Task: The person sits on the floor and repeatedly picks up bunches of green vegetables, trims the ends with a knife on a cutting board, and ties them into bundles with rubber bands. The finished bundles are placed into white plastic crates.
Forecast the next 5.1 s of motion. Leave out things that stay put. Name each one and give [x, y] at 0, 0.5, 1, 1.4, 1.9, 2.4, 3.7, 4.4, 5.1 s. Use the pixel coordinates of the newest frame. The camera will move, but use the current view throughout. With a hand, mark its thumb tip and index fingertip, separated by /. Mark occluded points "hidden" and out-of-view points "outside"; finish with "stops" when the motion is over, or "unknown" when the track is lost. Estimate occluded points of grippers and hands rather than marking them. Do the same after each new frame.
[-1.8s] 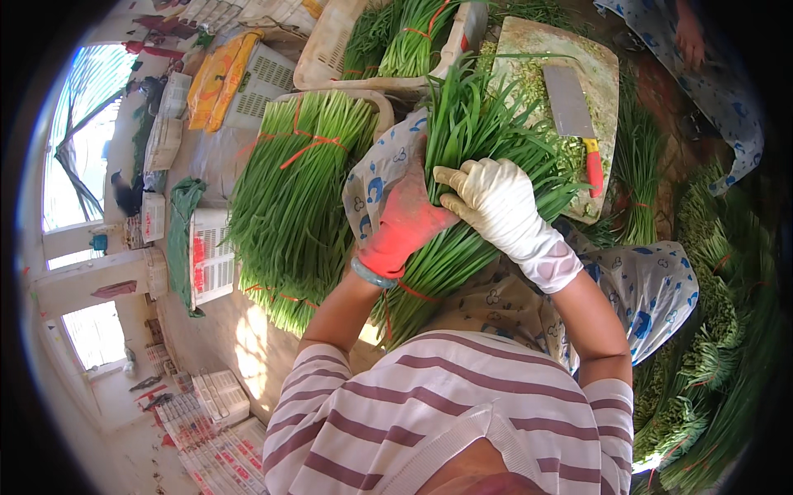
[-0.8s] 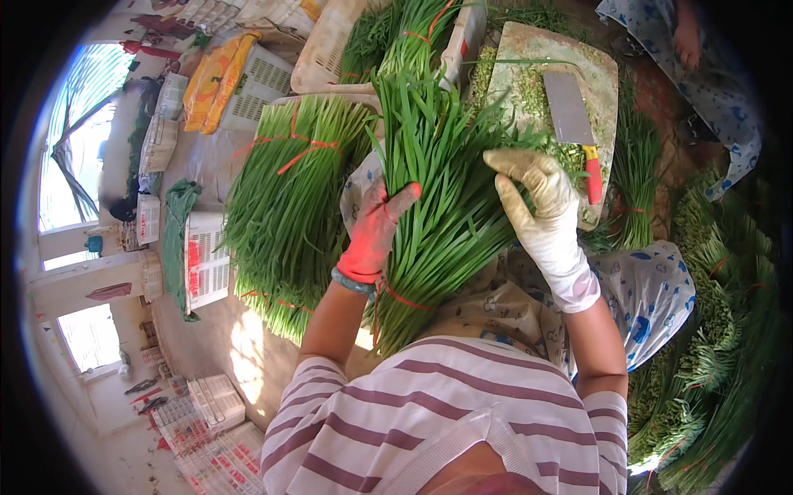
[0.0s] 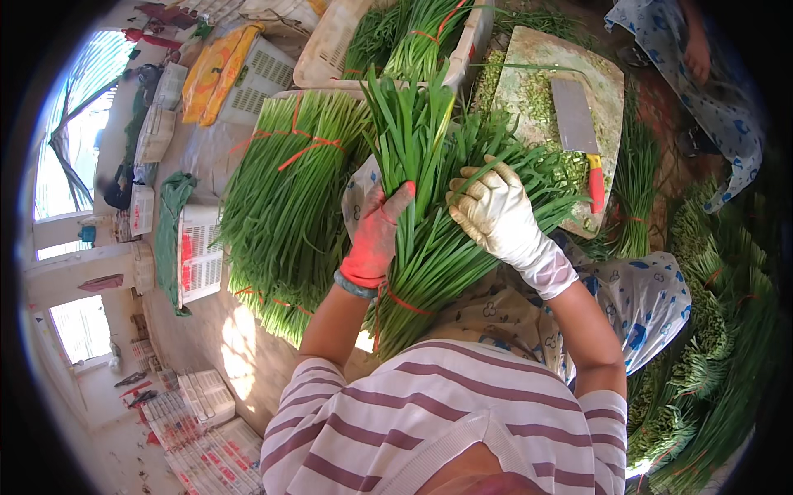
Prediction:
bundle of green chives with red tie: [440, 217] [440, 218] [443, 214] [443, 219] [442, 217] [447, 218] [439, 222] [394, 176] [482, 91]
yellowed chive leaf: [442, 126] [452, 127] [470, 161] [495, 254] hidden hidden hidden hidden hidden
left hand: [411, 188]/[415, 165] [412, 189]/[414, 166] [415, 188]/[419, 166] [427, 189]/[430, 166] [428, 188]/[427, 163] [405, 189]/[404, 162] [309, 155]/[319, 141] [417, 259]/[371, 179] [511, 134]/[527, 41]
right hand: [455, 214]/[452, 198] [474, 180]/[466, 156] [484, 142]/[488, 144] [493, 193]/[475, 183] [449, 206]/[453, 204] [541, 244]/[546, 233] [515, 282]/[490, 227] [463, 239]/[452, 75] [576, 161]/[583, 154]

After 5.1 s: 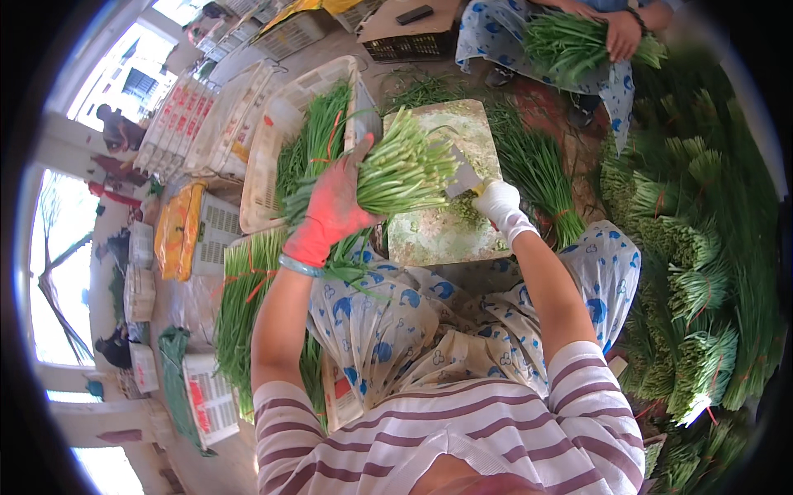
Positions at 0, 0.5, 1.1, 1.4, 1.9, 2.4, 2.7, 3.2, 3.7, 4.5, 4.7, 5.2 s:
bundle of green chives with red tie: [353, 192] [375, 214] [381, 223] [380, 223] [383, 227] [373, 221] [368, 224] [357, 216] [276, 190] [334, 219] [299, 259] [317, 303]
cleaver with red and yellow handle: [465, 177] [498, 216] [482, 212] [469, 222] [467, 218] [457, 169] [451, 164] stops
left hand: [389, 212]/[367, 139] [413, 231]/[409, 170] [446, 230]/[426, 180] [450, 226]/[438, 195] [450, 234]/[438, 202] [411, 238]/[385, 176] [419, 242]/[397, 185] [412, 217]/[395, 161] [213, 202]/[234, 139] [263, 204]/[246, 126] [222, 201]/[234, 162] [290, 266]/[282, 249]
right hand: [477, 201]/[483, 192] [490, 246]/[496, 209] [497, 262]/[502, 229] [487, 264]/[484, 241] [479, 246]/[482, 245] [463, 180]/[472, 170] [441, 177]/[447, 174] [472, 264]/[469, 243] [305, 213]/[292, 90] [378, 196]/[371, 178] [314, 205]/[308, 194] [299, 309]/[307, 288]

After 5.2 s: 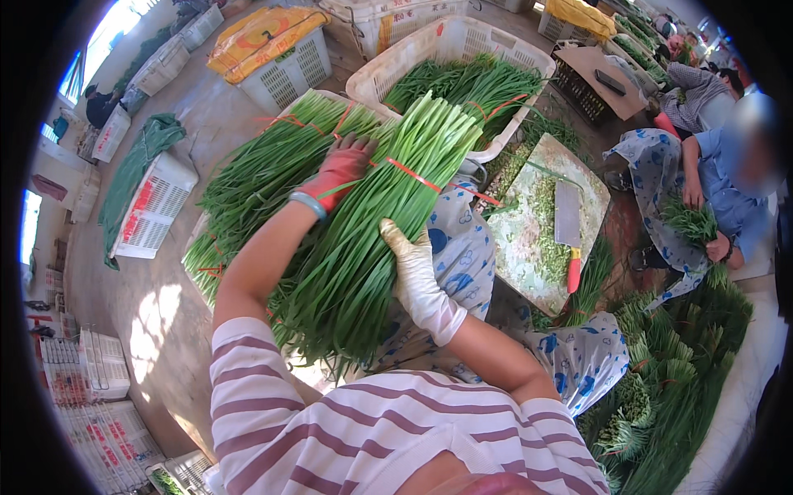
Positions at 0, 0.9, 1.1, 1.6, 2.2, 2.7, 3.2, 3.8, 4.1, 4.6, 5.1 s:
bundle of green chives with red tie: [378, 223] [348, 201] [343, 200] [343, 227] [347, 211] [336, 229] [333, 225] [342, 233] [348, 217] hidden hidden
yellow sheet of pink stickers: hidden hidden hidden hidden hidden hidden hidden hidden hidden [525, 448] [500, 441]
left hand: [367, 163]/[373, 141] [351, 161]/[368, 125] [351, 156]/[361, 127] [395, 185]/[416, 150] [382, 192]/[396, 157] [388, 199]/[396, 169] [342, 282]/[326, 226] [351, 293]/[333, 251] [324, 279]/[319, 242] [450, 238]/[463, 207] [465, 268]/[485, 247]
right hand: [383, 224]/[397, 207] [347, 193]/[376, 197] [345, 202]/[370, 206] [351, 224]/[352, 220] [408, 176]/[383, 126] [403, 181]/[366, 132] [370, 223]/[308, 192] [370, 242]/[315, 220] [368, 240]/[343, 193] [560, 441]/[564, 438] [509, 437]/[513, 435]

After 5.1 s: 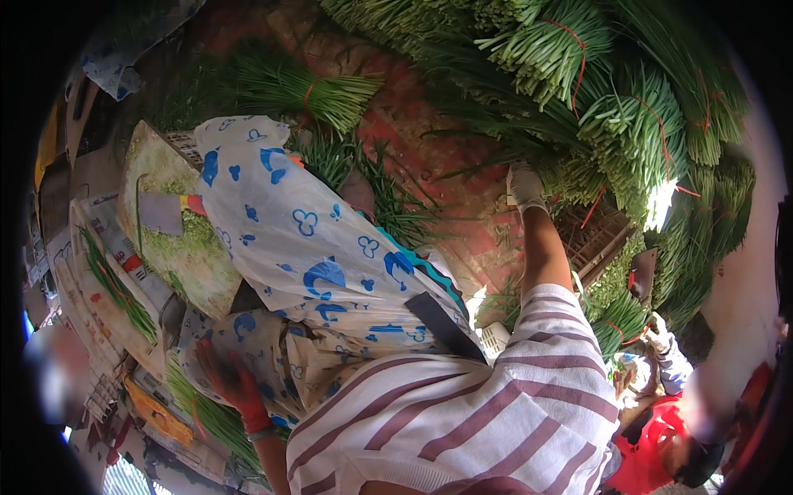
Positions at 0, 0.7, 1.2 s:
yellow sheet of pink stickers: [512, 188] [437, 209] [387, 234]
left hand: [228, 353]/[205, 339] [385, 224]/[354, 157] [362, 233]/[374, 226]
right hand: [512, 173]/[513, 162] [474, 171]/[459, 160] [399, 244]/[376, 223]

